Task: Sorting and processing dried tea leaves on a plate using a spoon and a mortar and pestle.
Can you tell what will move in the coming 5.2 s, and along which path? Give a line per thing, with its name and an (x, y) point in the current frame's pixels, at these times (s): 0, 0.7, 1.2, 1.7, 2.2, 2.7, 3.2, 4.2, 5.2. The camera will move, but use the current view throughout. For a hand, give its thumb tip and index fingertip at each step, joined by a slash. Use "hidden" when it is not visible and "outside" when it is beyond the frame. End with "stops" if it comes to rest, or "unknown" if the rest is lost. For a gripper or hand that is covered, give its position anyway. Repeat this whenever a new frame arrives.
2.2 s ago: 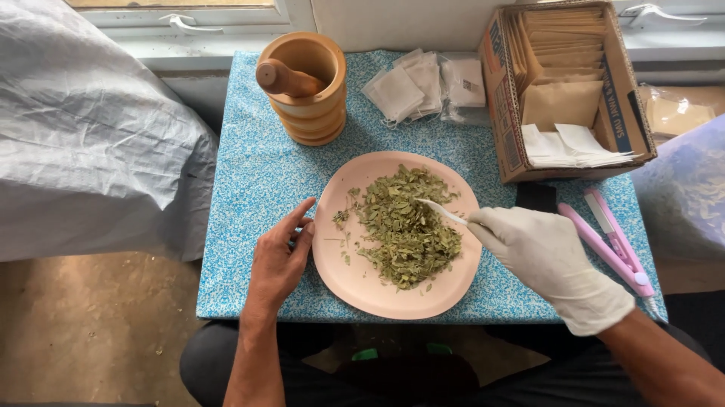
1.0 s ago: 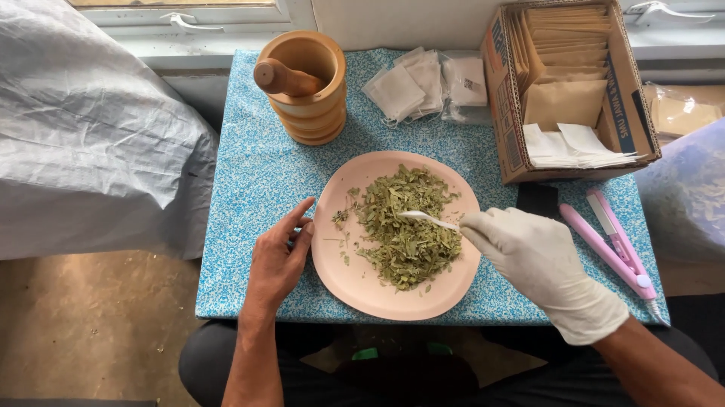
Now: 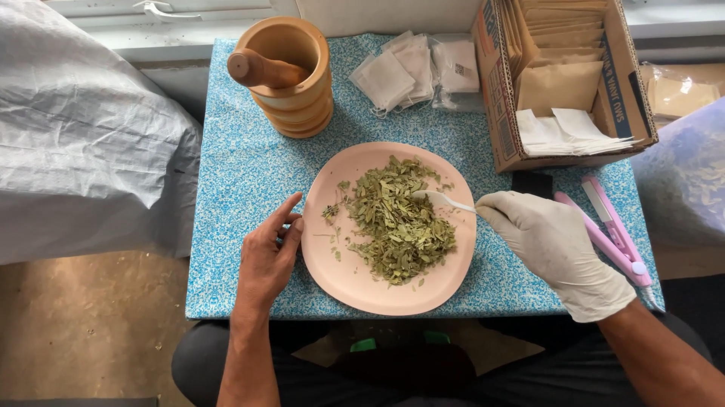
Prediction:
white plastic spoon: (450, 202) (450, 191) (438, 194) (425, 188) (426, 188) (433, 192) (439, 192) (444, 164) (437, 222)
right hand: (480, 212)/(480, 210) (481, 205)/(479, 204) (465, 203)/(463, 197) (415, 229)/(414, 228) (423, 221)/(426, 217) (441, 204)/(442, 203) (442, 200)/(463, 193) (460, 167)/(456, 160) (472, 225)/(446, 216)

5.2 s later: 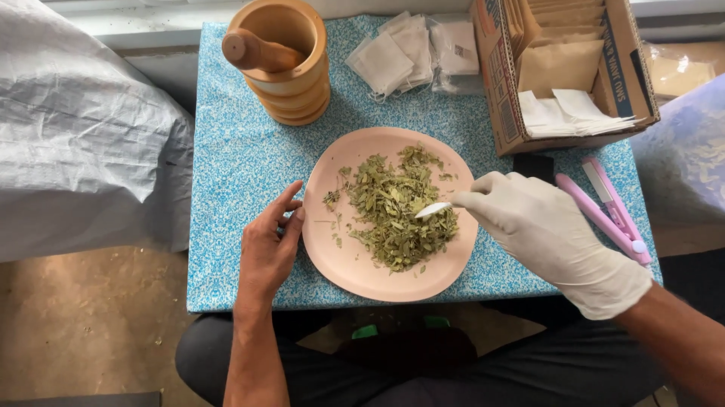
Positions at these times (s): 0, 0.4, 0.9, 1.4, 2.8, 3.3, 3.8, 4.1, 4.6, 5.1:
white plastic spoon: (443, 207) (430, 218) (416, 205) (462, 215) (443, 229) (435, 215) (427, 186) (427, 209) (424, 236) (434, 186)
right hand: (478, 209)/(452, 201) (458, 218)/(447, 216) (447, 208)/(428, 198) (494, 208)/(480, 210) (466, 227)/(465, 230) (456, 212)/(454, 212) (460, 188)/(446, 186) (459, 206)/(447, 208) (459, 230)/(441, 234) (462, 189)/(452, 185)

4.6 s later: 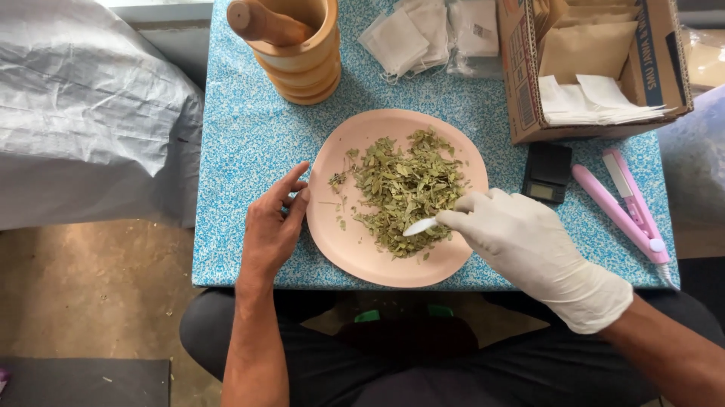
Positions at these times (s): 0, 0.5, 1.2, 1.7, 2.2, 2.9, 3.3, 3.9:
white plastic spoon: (429, 223) (443, 172) (435, 206) (421, 219) (430, 184) (466, 145) (451, 159) (446, 156)
right hand: (466, 218)/(447, 222) (471, 176)/(462, 171) (465, 209)/(452, 202) (464, 216)/(436, 212) (463, 188)/(443, 176) (484, 152)/(483, 138) (470, 167)/(467, 154) (422, 210)/(439, 206)

